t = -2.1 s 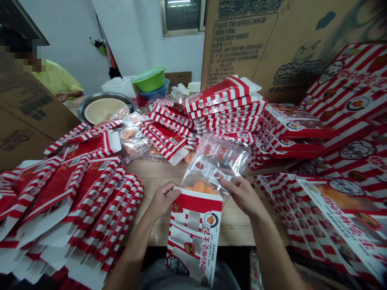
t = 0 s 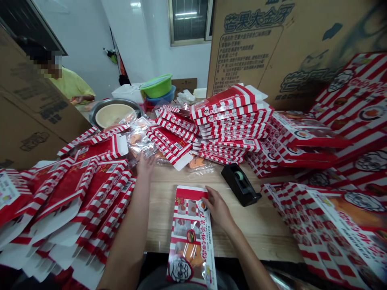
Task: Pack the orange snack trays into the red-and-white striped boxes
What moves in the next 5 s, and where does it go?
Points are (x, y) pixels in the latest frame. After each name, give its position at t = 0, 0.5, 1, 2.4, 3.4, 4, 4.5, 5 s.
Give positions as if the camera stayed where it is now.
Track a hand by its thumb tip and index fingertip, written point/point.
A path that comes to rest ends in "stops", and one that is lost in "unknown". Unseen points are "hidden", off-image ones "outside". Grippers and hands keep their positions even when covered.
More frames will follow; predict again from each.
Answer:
red-and-white striped box: (192, 236) (192, 234) (199, 250) (199, 250) hidden hidden hidden hidden
clear orange snack tray: (143, 145) (143, 147) (149, 162) (201, 231) (266, 166) (243, 176) (230, 175) (206, 242)
red-and-white striped box: hidden hidden hidden (222, 191) (210, 239) (214, 248) (213, 251) (209, 247)
left hand: (147, 149)/(149, 150) (121, 124)/(124, 123) (109, 166)/(111, 184) (170, 186)/(171, 176) (198, 216)/(198, 194) (199, 208)/(192, 190) (205, 197)/(202, 205) (200, 193)/(200, 195)
right hand: (204, 197)/(205, 187) (211, 197)/(210, 190) (198, 199)/(192, 179) (227, 214)/(227, 214) (281, 175)/(279, 174) (259, 184)/(256, 180) (258, 158)/(260, 146) (225, 208)/(220, 216)

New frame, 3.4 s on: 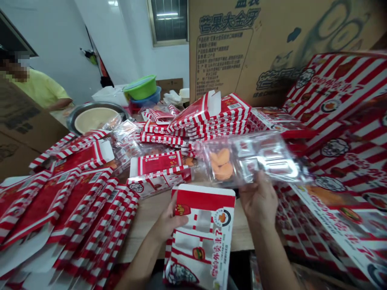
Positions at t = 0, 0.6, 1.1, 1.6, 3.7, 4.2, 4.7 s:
clear orange snack tray: (248, 161) (228, 172) (216, 172) (198, 242) hidden hidden hidden
red-and-white striped box: (200, 239) (203, 247) (202, 251) (199, 247) hidden hidden hidden
clear orange snack tray: (127, 145) (127, 145) (127, 145) (127, 145) (108, 123) (89, 107) hidden
left hand: (188, 218)/(187, 195) (187, 210)/(180, 192) (192, 198)/(191, 206) (189, 194)/(189, 196) (107, 129)/(97, 121) (90, 126)/(95, 114) unknown
right hand: (259, 169)/(258, 168) (241, 179)/(239, 175) (239, 155)/(240, 143) (213, 206)/(209, 214) unknown

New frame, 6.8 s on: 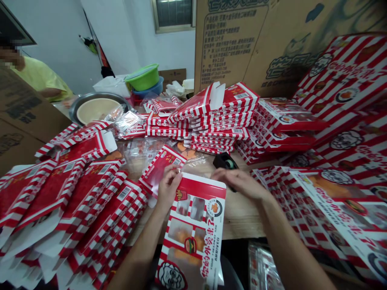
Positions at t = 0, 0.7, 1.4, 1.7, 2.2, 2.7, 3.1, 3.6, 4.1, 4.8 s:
red-and-white striped box: (193, 234) (192, 222) (192, 222) hidden hidden hidden hidden hidden hidden hidden
red-and-white striped box: (161, 169) (164, 172) (206, 214) (191, 223) (193, 225) (192, 228) (193, 229) (194, 233) (192, 236) (199, 238)
clear orange snack tray: (144, 153) (144, 153) (155, 155) (156, 157) (157, 156) (161, 148) (224, 152) (254, 147) (227, 155) (218, 155)
left hand: (182, 174)/(178, 183) (164, 153)/(162, 153) (170, 163)/(165, 154) (171, 161)/(163, 156) (141, 152)/(143, 150) (151, 152)/(158, 145) (171, 167)/(170, 155) (185, 170)/(186, 173) (179, 168)/(178, 166) (183, 183)/(181, 188)
right hand: (223, 176)/(214, 180) (207, 176)/(208, 170) (218, 188)/(228, 172) (209, 215)/(216, 196) (214, 203)/(211, 190) (210, 187)/(209, 177) (216, 169)/(214, 164) (233, 156)/(230, 155) (224, 173)/(222, 170) (241, 135)/(243, 122)

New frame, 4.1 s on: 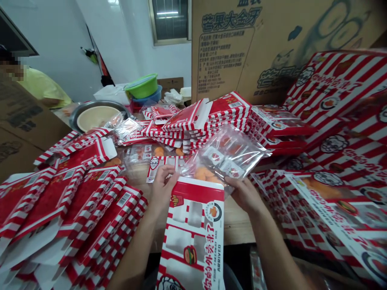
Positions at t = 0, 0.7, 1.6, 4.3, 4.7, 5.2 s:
red-and-white striped box: (193, 240) (200, 242) (202, 244) (195, 231) (195, 231) hidden
clear orange snack tray: (224, 160) (216, 160) (200, 238) (194, 232) (194, 232) hidden
red-and-white striped box: (166, 168) (166, 168) (166, 168) (181, 167) (170, 142) (191, 223)
clear orange snack tray: (145, 155) (145, 155) (145, 155) (253, 169) (309, 161) (258, 148)
left hand: (178, 173)/(177, 171) (183, 188)/(181, 193) (181, 184)/(180, 190) (187, 154)/(185, 154) (152, 148)/(153, 138) (174, 177)/(178, 162)
right hand: (222, 177)/(220, 174) (236, 141)/(237, 129) (218, 181)/(215, 195) (255, 174)/(252, 171) (281, 165)/(281, 161) (243, 154)/(238, 150)

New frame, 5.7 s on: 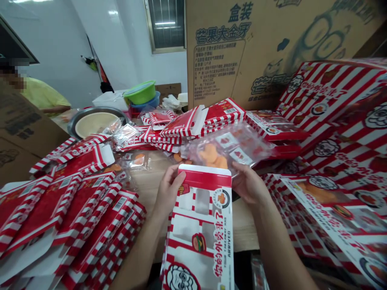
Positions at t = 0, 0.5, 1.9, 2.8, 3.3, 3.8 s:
red-and-white striped box: (198, 232) (200, 240) (200, 244) (195, 232) (191, 238) (191, 220)
clear orange snack tray: (229, 150) (212, 154) (198, 243) (192, 233) (189, 239) (190, 218)
left hand: (185, 171)/(183, 167) (189, 181)/(191, 184) (186, 174)/(184, 172) (170, 169)/(168, 162) (174, 213)/(160, 198) (180, 176)/(169, 163)
right hand: (230, 162)/(224, 159) (226, 156)/(224, 146) (216, 198)/(212, 199) (198, 168)/(199, 164) (205, 195)/(202, 190) (213, 190)/(204, 190)

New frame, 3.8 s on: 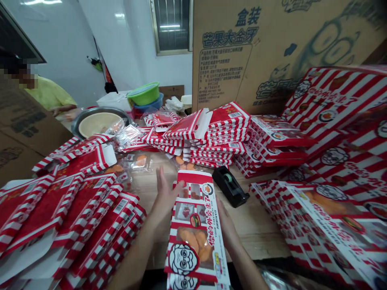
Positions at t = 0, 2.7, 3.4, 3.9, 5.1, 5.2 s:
red-and-white striped box: (193, 226) (203, 184) stops
red-and-white striped box: (189, 126) (189, 126) (184, 225) (209, 247) (199, 255) (199, 259)
clear orange snack tray: hidden (251, 175) (288, 167) (238, 163) (199, 250) (198, 259)
left hand: (183, 179)/(172, 166) (173, 187)/(175, 167) (147, 162)/(148, 162) (196, 181)/(192, 185) (182, 193)/(173, 204) (182, 194)/(173, 205)

